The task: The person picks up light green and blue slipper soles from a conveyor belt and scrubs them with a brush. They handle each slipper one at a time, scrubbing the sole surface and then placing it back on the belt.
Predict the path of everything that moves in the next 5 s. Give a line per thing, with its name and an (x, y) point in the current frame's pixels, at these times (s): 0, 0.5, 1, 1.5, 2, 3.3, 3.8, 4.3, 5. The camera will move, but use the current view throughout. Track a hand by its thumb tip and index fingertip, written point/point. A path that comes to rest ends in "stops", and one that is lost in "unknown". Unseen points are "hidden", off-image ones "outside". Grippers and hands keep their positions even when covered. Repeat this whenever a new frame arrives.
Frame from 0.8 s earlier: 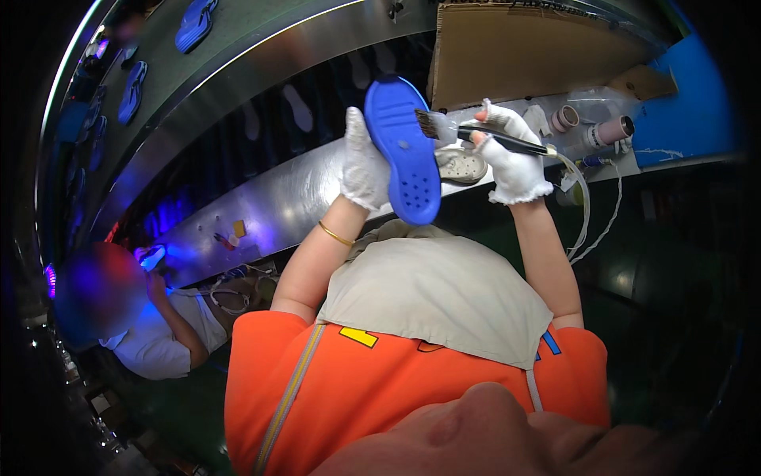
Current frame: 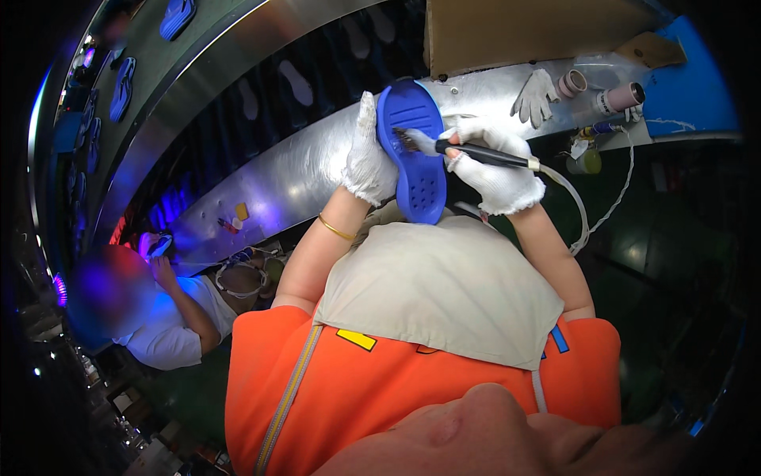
blue slipper sole: (413, 152) (399, 118) (358, 91) (399, 96) (395, 111) (407, 110) (382, 89) (391, 71) (399, 71)
black-handled brush with hose: (464, 151) (461, 155) (450, 139) (442, 145) (443, 144) (458, 130) (449, 136) (458, 128) (465, 138)
left hand: (360, 98)/(424, 101) (332, 106)/(423, 90) (281, 97)/(390, 56) (358, 58)/(415, 73) (398, 63)/(418, 89) (350, 81)/(416, 71) (323, 72)/(398, 56) (326, 69)/(404, 45) (345, 45)/(422, 45)
right hand: (453, 157)/(453, 143) (448, 158)/(453, 148) (436, 145)/(440, 132) (434, 160)/(434, 150) (434, 153)/(433, 147) (441, 134)/(443, 111) (435, 141)/(436, 126) (445, 136)/(445, 122) (457, 144)/(454, 129)

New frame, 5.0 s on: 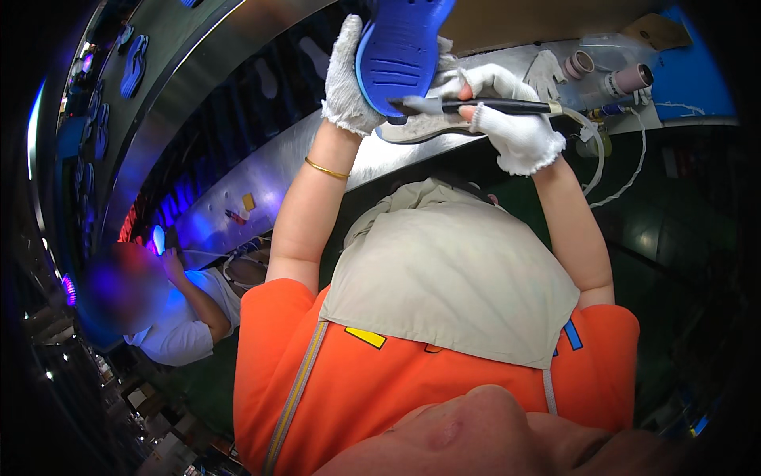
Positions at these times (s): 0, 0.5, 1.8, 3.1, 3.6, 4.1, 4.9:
blue slipper sole: (403, 45) (436, 77) (437, 70) outside hidden hidden hidden
black-handled brush with hose: (473, 107) (462, 105) (495, 57) (550, 34) (540, 64) (534, 78) (513, 80)
blue slipper sole: (185, 2) (185, 2) (185, 2) (185, 2) (185, 2) outside (333, 47)
left hand: (347, 21)/(424, 19) (418, 38)/(438, 61) (385, 58)/(442, 57) outside outside unknown
right hand: (465, 114)/(461, 98) (445, 123)/(442, 112) (479, 57)/(479, 46) (568, 45)/(562, 25) (541, 71)/(547, 57) (528, 86)/(536, 70) (503, 78)/(509, 66)

